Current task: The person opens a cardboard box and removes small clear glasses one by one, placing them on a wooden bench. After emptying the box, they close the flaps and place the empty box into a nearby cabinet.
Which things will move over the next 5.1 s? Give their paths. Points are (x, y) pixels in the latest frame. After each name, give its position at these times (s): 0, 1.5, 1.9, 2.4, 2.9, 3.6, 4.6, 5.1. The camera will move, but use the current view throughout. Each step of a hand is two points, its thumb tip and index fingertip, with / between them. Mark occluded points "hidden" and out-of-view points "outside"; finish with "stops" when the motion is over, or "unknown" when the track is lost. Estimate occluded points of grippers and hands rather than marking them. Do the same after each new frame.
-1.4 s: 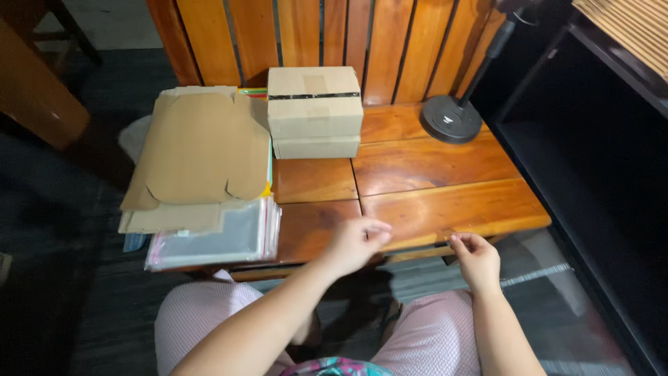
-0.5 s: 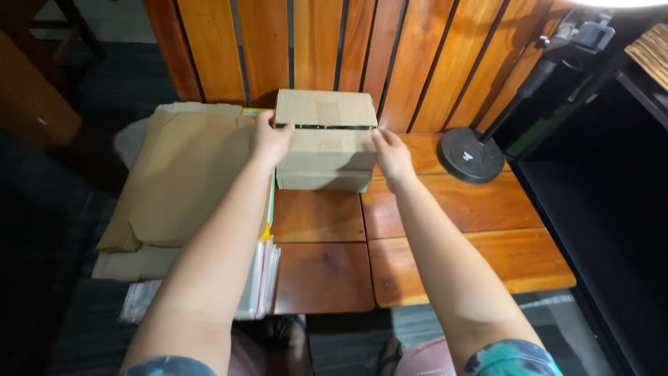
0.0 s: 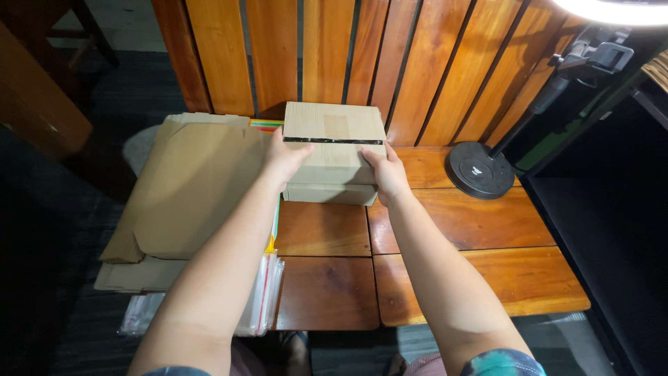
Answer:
cardboard box with dividers: (333, 144) (358, 284) (353, 286) (354, 286) (355, 273) (355, 282) (353, 288) (353, 291)
left hand: (314, 147)/(286, 128) (335, 307)/(294, 272) (327, 312)/(285, 271) (330, 305)/(298, 261) (358, 230)/(328, 202) (351, 268)/(328, 234) (312, 352)/(292, 311) (306, 351)/(290, 310)
right hand: (357, 143)/(380, 137) (389, 302)/(415, 276) (389, 309)/(414, 284) (398, 285)/(409, 264) (389, 213)/(397, 189) (406, 251)/(410, 235) (421, 326)/(421, 307) (419, 321)/(413, 301)

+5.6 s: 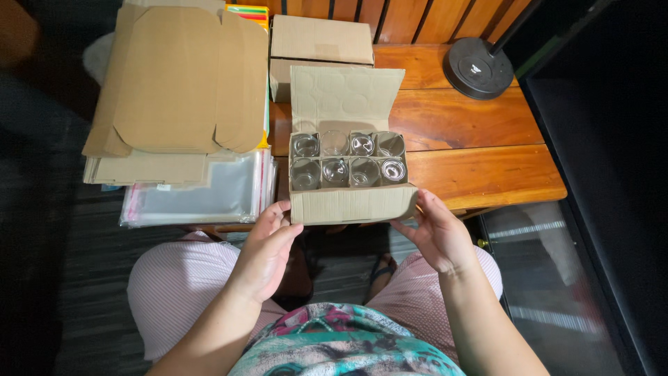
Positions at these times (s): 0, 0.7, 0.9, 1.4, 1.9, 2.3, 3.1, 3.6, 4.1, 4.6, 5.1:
small clear glass: hidden (396, 199) (396, 199) (396, 199) (393, 196) (392, 197) (391, 197) (393, 196) (420, 174) (488, 152) (528, 117)
left hand: (302, 228)/(294, 202) (297, 269)/(297, 274) (305, 275)/(309, 267) (327, 287)/(322, 258) (381, 209)/(380, 188) (384, 213)/(380, 189) (383, 210)/(381, 187) (384, 209)/(382, 185) (423, 182)/(416, 153) (487, 158)/(485, 132) (507, 128)/(509, 116)
right hand: (424, 195)/(412, 192) (399, 254)/(418, 231) (388, 255)/(406, 241) (416, 226)/(420, 220) (404, 213)/(409, 185) (404, 216)/(406, 185) (403, 215)/(402, 184) (402, 214)/(402, 185) (424, 190)/(431, 158) (474, 170)/(503, 138) (517, 126)/(550, 109)

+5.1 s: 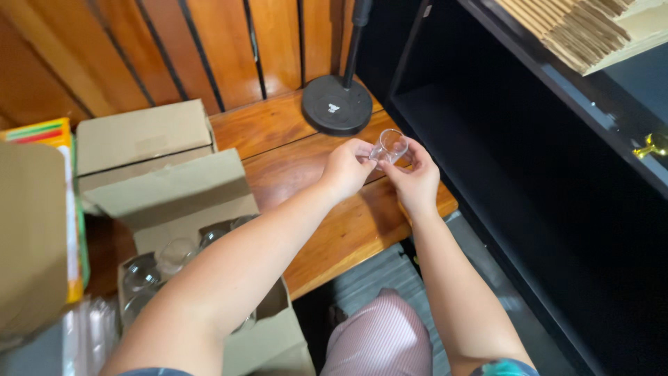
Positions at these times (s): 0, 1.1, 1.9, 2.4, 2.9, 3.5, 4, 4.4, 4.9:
small clear glass: (388, 148) (386, 123) stops
left hand: (376, 163)/(374, 150) (383, 149)/(372, 129) (221, 326)/(223, 291) (228, 335)/(218, 305) (229, 335)/(218, 303) (218, 331)/(221, 303) (220, 330)/(220, 302) stops
right hand: (377, 163)/(402, 137) (383, 141)/(409, 122) (263, 297)/(266, 275) (237, 341)/(233, 299) (234, 337)/(233, 295) (233, 338)/(235, 297) (236, 337)/(237, 296) (238, 337)/(237, 295) (229, 343)/(235, 298)

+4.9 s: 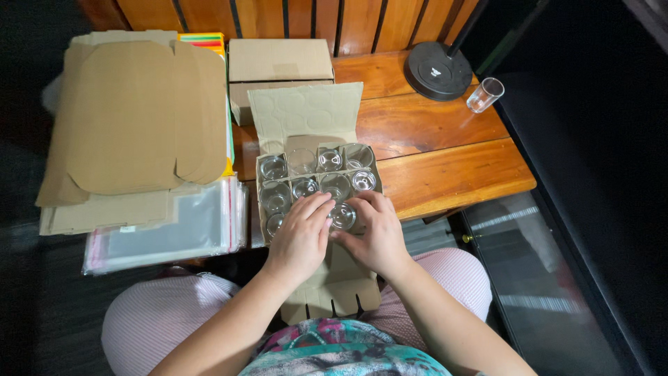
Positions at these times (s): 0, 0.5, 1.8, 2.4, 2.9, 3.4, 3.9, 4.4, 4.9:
small clear glass: (342, 216) (362, 204) (461, 118) (462, 96) stops
left hand: (332, 221)/(334, 203) (343, 202)/(355, 188) (471, 134)/(449, 112) (465, 108)/(458, 92) (469, 104)/(463, 89) (463, 106)/(445, 92) (396, 120)/(391, 107) (306, 206)/(306, 190) (296, 234)/(300, 211)
right hand: (334, 236)/(347, 202) (351, 227)/(368, 190) (450, 132)/(480, 117) (457, 111)/(475, 99) (460, 108)/(476, 100) (460, 113)/(481, 105) (446, 122)/(461, 108) (352, 193)/(356, 180) (321, 236)/(322, 207)

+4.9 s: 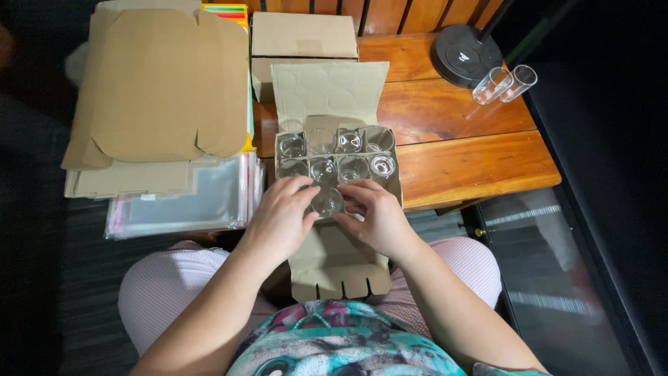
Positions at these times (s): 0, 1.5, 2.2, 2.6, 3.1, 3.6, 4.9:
small clear glass: (327, 202) (328, 198) (331, 194) (349, 181) (395, 148) (455, 96) (469, 83)
left hand: (313, 214)/(318, 191) (316, 218)/(313, 192) (325, 207)/(322, 179) (343, 198)/(337, 164) (390, 166)/(386, 130) (448, 115)/(448, 83) (480, 93)/(461, 77)
right hand: (338, 217)/(341, 189) (328, 216)/(335, 185) (329, 222)/(336, 179) (340, 208)/(352, 169) (382, 169)/(406, 135) (441, 113)/(477, 84) (460, 101)/(487, 86)

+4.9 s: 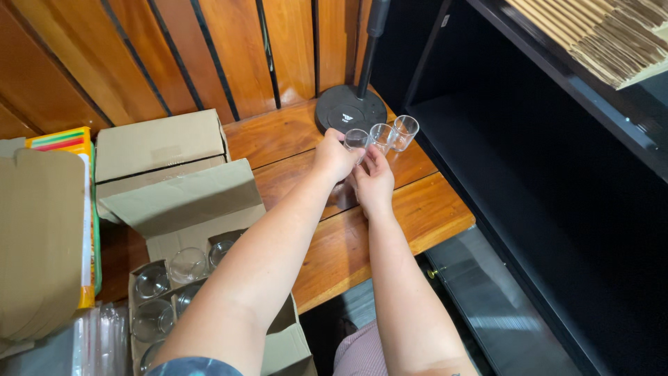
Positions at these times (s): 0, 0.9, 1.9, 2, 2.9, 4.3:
small clear glass: hidden hidden (146, 369) (150, 367) (164, 355) (134, 346)
left hand: (366, 154)/(345, 140) (328, 193)/(320, 172) outside/(130, 352) outside/(126, 353) outside/(145, 350) (116, 367)/(118, 328)
right hand: (353, 164)/(375, 142) (354, 170)/(356, 162) (186, 365)/(170, 344) (183, 370)/(168, 345) (181, 372)/(176, 335) (145, 368)/(152, 317)

